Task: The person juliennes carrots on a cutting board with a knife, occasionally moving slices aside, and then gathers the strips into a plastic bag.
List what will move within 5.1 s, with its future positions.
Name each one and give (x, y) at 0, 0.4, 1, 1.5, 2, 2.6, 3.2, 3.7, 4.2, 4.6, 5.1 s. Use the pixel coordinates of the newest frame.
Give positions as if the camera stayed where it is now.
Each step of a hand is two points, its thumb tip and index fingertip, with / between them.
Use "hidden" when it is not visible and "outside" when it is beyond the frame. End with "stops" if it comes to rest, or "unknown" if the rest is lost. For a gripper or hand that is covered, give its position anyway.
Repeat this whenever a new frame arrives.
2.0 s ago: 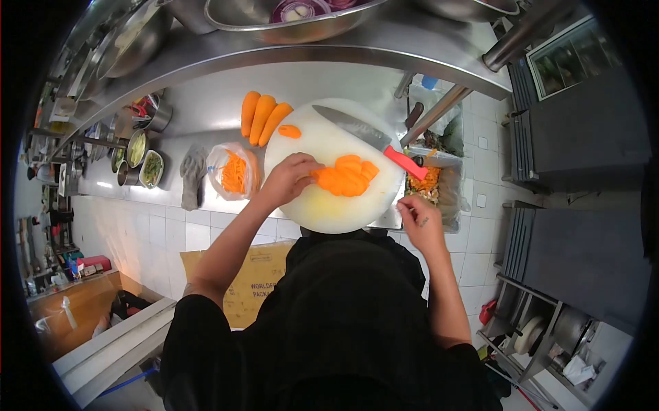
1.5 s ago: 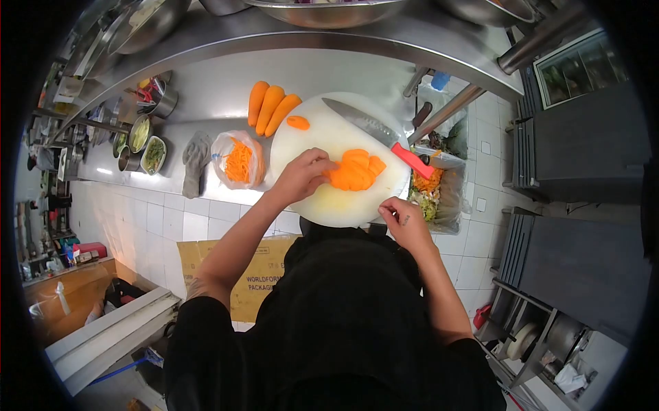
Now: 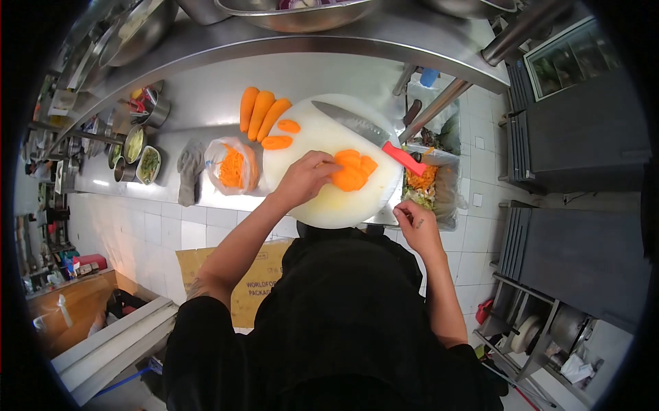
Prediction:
red-handled chef's knife: (372, 134) (372, 134) (372, 134) (372, 134) (372, 134) (372, 134) (372, 134) (372, 134) (373, 133) (397, 144) (412, 183)
long stack of carrot slices: (341, 179) (335, 183) (276, 164) stops
wide stack of carrot slices: hidden (346, 176) (346, 176) (349, 181) (346, 184) (286, 189) stops
short stack of carrot slices: hidden hidden hidden hidden hidden (350, 175) (350, 175) (349, 176) (313, 122) (319, 125) (319, 125)
left hand: (327, 182)/(337, 170) (326, 187)/(329, 176) (282, 165)/(278, 154) (338, 187)/(348, 170) (339, 189)/(344, 173) (289, 194)/(283, 185) (351, 179)/(346, 150) (349, 183)/(344, 169) (315, 127)/(315, 121) (317, 133)/(318, 125) (363, 187)/(367, 165)
right hand: (396, 211)/(399, 210) (396, 213)/(398, 212) (401, 182)/(404, 182) (361, 197)/(365, 182) (358, 194)/(359, 188) (385, 184)/(387, 180) (388, 162)/(393, 151) (388, 196)/(389, 192) (391, 158)/(390, 143) (407, 179)/(411, 163) (416, 209)/(420, 198)

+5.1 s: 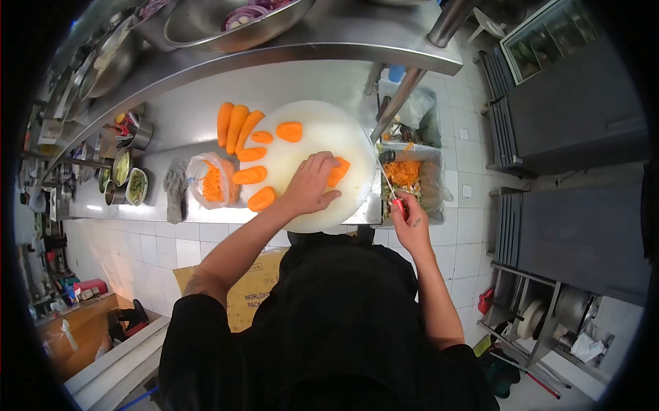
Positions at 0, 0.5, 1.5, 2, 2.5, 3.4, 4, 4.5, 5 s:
red-handled chef's knife: (386, 179) (386, 183) (390, 189) (379, 185) (380, 186) (375, 183) (352, 198) stops
bunch of small carrot pieces: (338, 170) (334, 171) (333, 172) (335, 171) (323, 196) stops
left hand: (336, 189)/(337, 166) (319, 164)/(322, 157) (293, 143)/(303, 127) (326, 179)/(343, 158) (322, 210)/(326, 197) (306, 206)/(324, 206) (315, 202)/(310, 187) (310, 189)/(308, 179) (315, 194)/(320, 183)
right hand: (393, 205)/(396, 193) (392, 208)/(395, 196) (395, 219)/(399, 210) (389, 213)/(391, 206) (389, 213)/(391, 208) (387, 209)/(388, 200) (374, 223)/(378, 218) stops

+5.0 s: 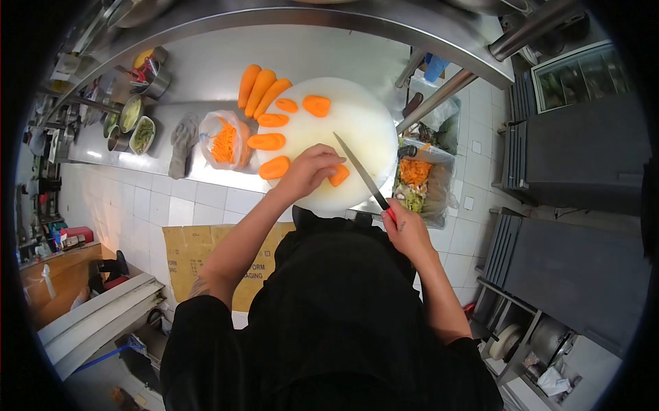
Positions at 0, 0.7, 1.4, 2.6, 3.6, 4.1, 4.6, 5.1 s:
red-handled chef's knife: (370, 184) (365, 189) (361, 188) (354, 187) (351, 190) stops
bunch of small carrot pieces: (338, 175) (342, 173) (342, 174) (343, 165) (340, 161) stops
left hand: (332, 173)/(341, 163) (333, 184)/(334, 182) stops
right hand: (385, 214)/(388, 207) (381, 217)/(391, 215) (378, 217)/(385, 213) (370, 214)/(378, 211) (364, 216)/(373, 212) stops

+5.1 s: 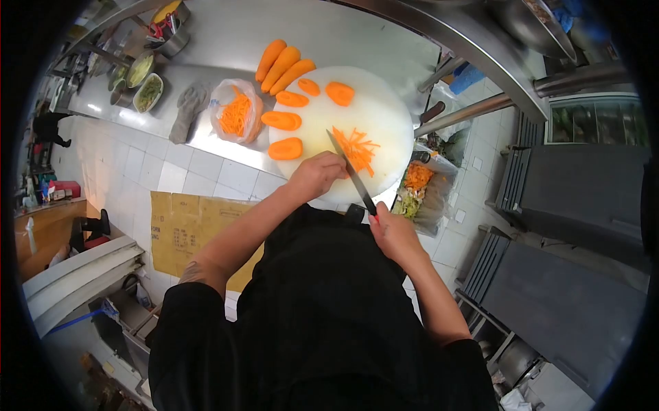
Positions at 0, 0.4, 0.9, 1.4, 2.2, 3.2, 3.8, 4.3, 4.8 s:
wide stack of carrot slices: (285, 149) (285, 149) (285, 149) (285, 149) (303, 152) (346, 165) stops
left hand: (339, 174)/(341, 176) (335, 176)/(339, 176) (335, 177)/(338, 177) (336, 179)/(338, 177) (297, 164)/(305, 144) (338, 173)/(344, 168) stops
right hand: (370, 218)/(379, 216) (373, 219)/(383, 218) (369, 217)/(378, 215) (365, 218)/(374, 216) (379, 208)/(387, 207) (380, 211)/(389, 207) (371, 204)/(377, 200) stops

